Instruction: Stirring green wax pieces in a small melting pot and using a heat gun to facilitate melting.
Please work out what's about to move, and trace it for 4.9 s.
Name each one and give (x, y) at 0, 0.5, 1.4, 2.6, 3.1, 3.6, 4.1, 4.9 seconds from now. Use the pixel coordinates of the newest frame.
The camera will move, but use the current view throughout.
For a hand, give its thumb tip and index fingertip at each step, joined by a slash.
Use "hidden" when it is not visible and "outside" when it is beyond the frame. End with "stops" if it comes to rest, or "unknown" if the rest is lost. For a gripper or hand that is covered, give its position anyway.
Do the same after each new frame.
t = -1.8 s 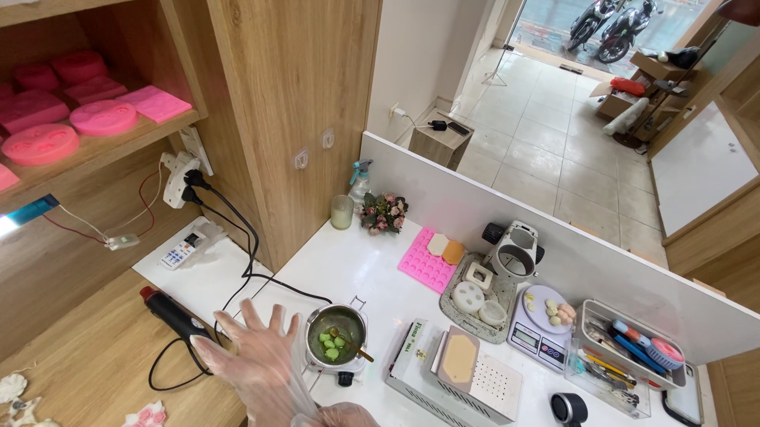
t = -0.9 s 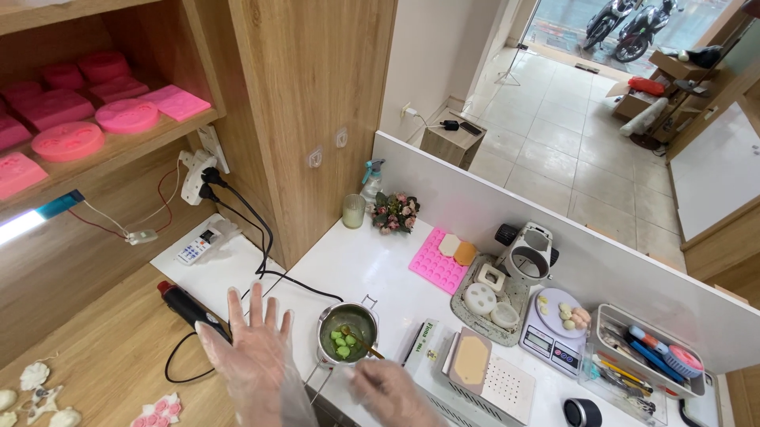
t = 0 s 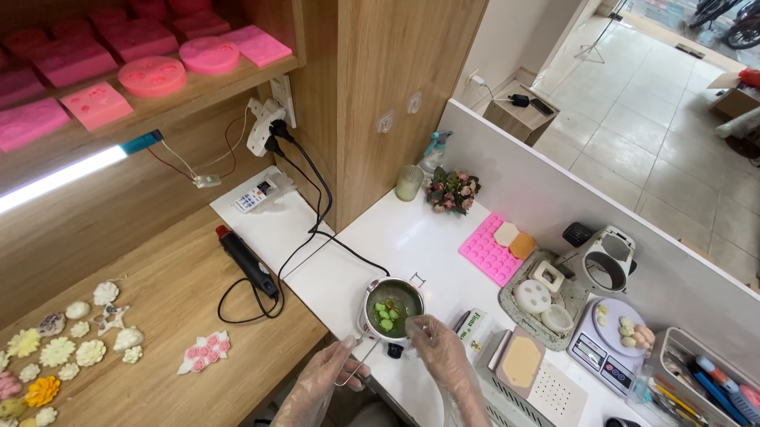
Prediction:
gold metal stirring spoon: (405, 320) (396, 304) (394, 299) (401, 311) (399, 313) (407, 308) stops
left hand: (351, 336)/(354, 349) (351, 339)/(363, 366) stops
right hand: (408, 331)/(409, 324) (407, 292)/(406, 291) (408, 299)/(404, 300) (409, 304)/(408, 309) (415, 301)/(410, 308) (428, 295)/(422, 306) (424, 296)/(416, 307) (420, 299)/(417, 303)

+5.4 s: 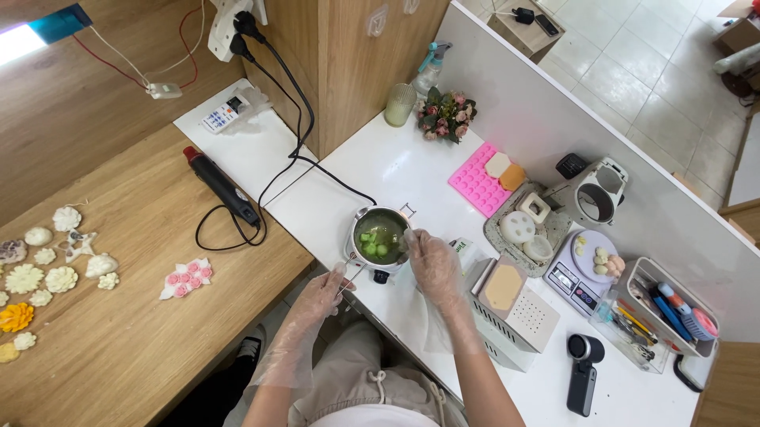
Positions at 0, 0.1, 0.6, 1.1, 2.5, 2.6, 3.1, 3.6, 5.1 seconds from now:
gold metal stirring spoon: (399, 238) (394, 241) (382, 243) (394, 251) stops
left hand: (341, 265)/(350, 291) (341, 265)/(350, 290) (340, 269)/(351, 294) (329, 269)/(340, 290) (303, 245)/(305, 264) (306, 244)/(305, 265) (328, 257)/(316, 267) (308, 260)/(304, 277) (297, 272)/(290, 262)
right hand: (409, 233)/(407, 242) (408, 232)/(403, 238) (390, 242)/(386, 240) (404, 254)/(407, 254) (500, 217)/(483, 203) (467, 235)/(454, 223) (405, 284)/(416, 249) (399, 287)/(412, 252) (440, 286)/(447, 257)

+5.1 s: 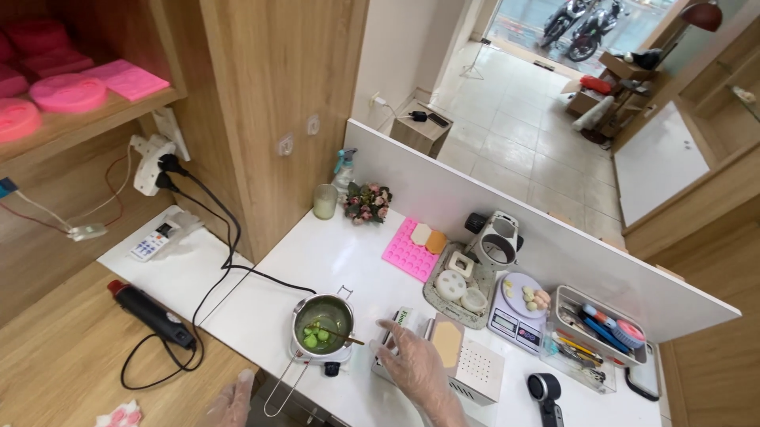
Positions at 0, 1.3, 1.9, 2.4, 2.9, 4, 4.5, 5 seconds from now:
left hand: (249, 378)/(241, 369) (251, 370)/(254, 383) (231, 376)/(233, 380) (217, 376)/(218, 392) (228, 370)/(225, 386) (280, 365)/(295, 377) unknown
right hand: (382, 352)/(384, 323) (390, 353)/(390, 327) (388, 339)/(391, 314) (397, 319)/(405, 303) (382, 335)/(387, 320) (410, 296)/(412, 278) (523, 214)/(513, 194) (399, 312)/(398, 317)

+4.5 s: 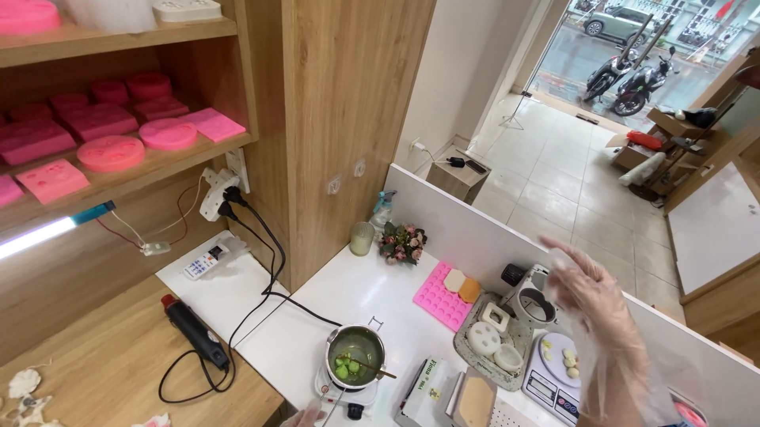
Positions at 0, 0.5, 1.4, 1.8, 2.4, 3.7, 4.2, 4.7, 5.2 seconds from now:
gold metal stirring spoon: (373, 369) (373, 369) (373, 369) (373, 369) (373, 369) (379, 360) (357, 352) (367, 349) (374, 350)
right hand: (556, 268)/(546, 247) (428, 355)/(426, 361) (405, 330)/(405, 307) (525, 272)/(545, 249) (418, 359)/(412, 349) (384, 366)/(389, 354) (360, 342)/(362, 349) (379, 339)/(376, 348) (384, 328)/(384, 348)

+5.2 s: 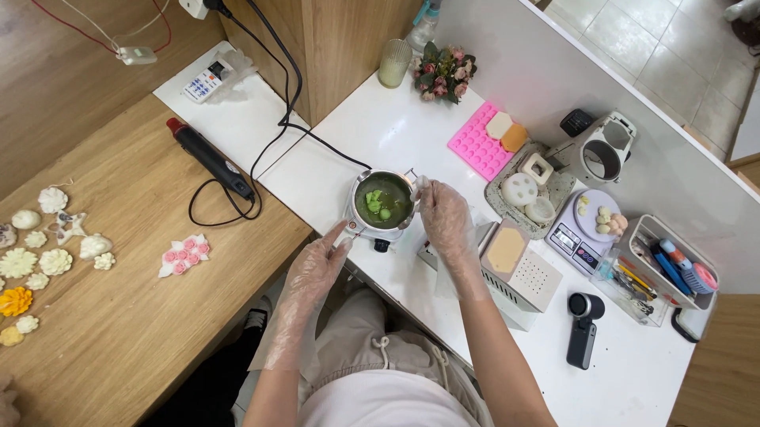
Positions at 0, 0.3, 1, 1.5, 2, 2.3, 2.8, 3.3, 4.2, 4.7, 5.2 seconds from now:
gold metal stirring spoon: (406, 202) (405, 205) (395, 209) (397, 203) (389, 199) (395, 203) (404, 207) stops
black heat gun with red nozzle: (210, 158) (210, 158) (210, 158) (210, 158) (210, 158) (210, 158) (210, 158) (210, 158) (210, 158) (189, 154) (127, 126)
left hand: (348, 245)/(346, 222) (349, 248)/(345, 224) (350, 248)/(345, 223) (350, 248)/(345, 222) (348, 248)/(344, 224) (347, 248)/(344, 222) (343, 252)/(336, 227) (308, 236)/(290, 221) (224, 171)/(199, 188) (230, 170)/(208, 184) (174, 139)/(190, 145)
right hand: (420, 179)/(416, 200) (428, 186)/(416, 202) (412, 187)/(406, 208) (406, 182)/(404, 201) (418, 177)/(407, 196) (407, 178)/(402, 197) (421, 191)/(412, 198) (434, 206)/(439, 204) (502, 261)/(501, 250) unknown

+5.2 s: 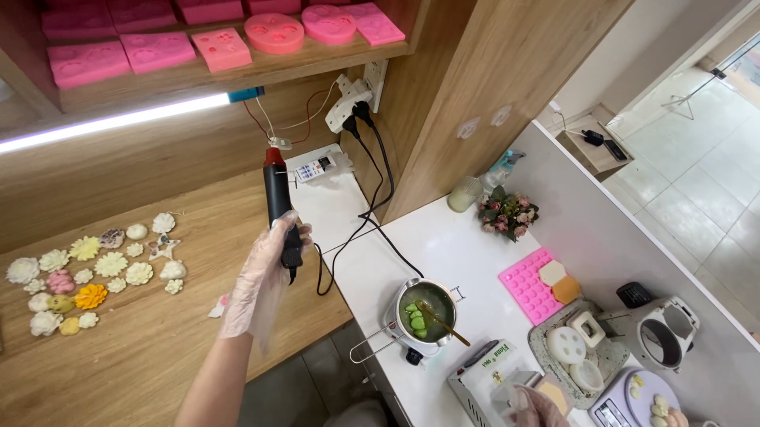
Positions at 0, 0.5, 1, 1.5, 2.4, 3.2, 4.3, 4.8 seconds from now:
black heat gun with red nozzle: (281, 208) (328, 227) (454, 300) (497, 353) (617, 388) (627, 411) (596, 395) (549, 348)
left hand: (290, 215)/(296, 221) (332, 262)/(304, 214) (378, 297)/(390, 268) (374, 299)/(379, 281) (406, 348)/(408, 323) (395, 335)/(393, 317) (335, 272)/(323, 260) (331, 287)/(354, 293)

